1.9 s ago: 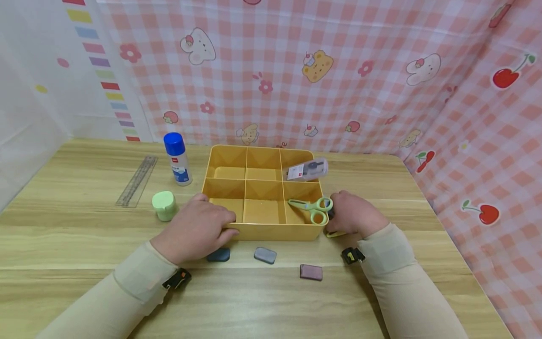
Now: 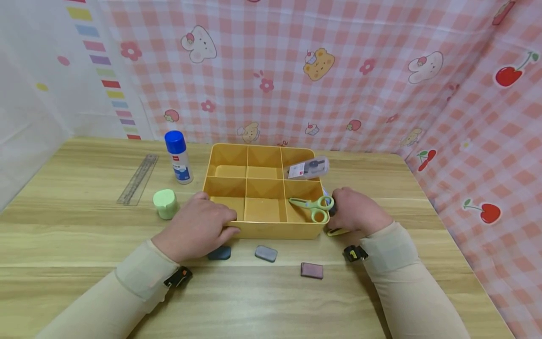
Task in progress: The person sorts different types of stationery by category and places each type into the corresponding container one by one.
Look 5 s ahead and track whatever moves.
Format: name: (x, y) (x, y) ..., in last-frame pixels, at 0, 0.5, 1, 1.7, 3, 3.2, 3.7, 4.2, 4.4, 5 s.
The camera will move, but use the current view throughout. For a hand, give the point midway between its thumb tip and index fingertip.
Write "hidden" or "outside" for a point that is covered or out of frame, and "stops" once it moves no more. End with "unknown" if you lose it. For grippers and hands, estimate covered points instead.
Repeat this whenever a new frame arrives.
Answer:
blue scissors: (330, 201) (330, 200) (330, 198) (330, 195) (337, 185) (341, 180) (348, 170) (349, 161) (346, 159) (318, 165)
right hand: (327, 215) (327, 214) (326, 214) (325, 213) (332, 205) (334, 201) (339, 190) (342, 180) (339, 177) (316, 180)

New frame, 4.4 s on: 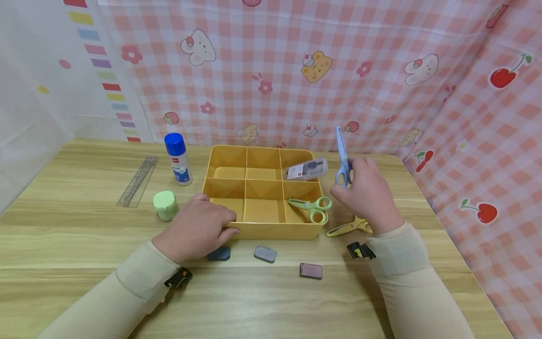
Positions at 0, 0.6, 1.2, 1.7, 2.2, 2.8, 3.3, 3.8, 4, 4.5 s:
blue scissors: (344, 160) (316, 166) (298, 177) (290, 189) (288, 194) (287, 199) stops
right hand: (338, 178) (315, 181) (299, 194) (292, 203) (293, 211) (293, 215) stops

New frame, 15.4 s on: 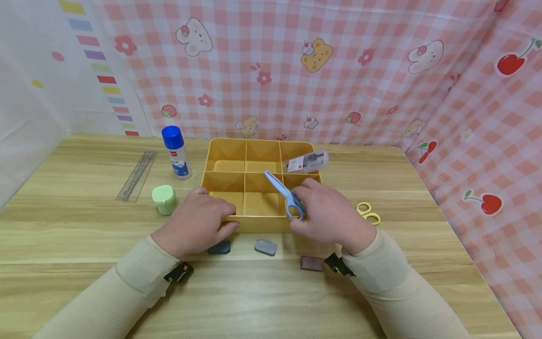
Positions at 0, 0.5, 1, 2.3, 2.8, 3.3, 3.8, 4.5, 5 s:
blue scissors: (287, 194) (287, 194) (288, 195) (281, 194) (284, 193) (305, 190) (313, 198) (308, 198) (308, 198)
right hand: (294, 211) (294, 211) (295, 212) (284, 200) (289, 200) (307, 199) (317, 205) (334, 191) (357, 215)

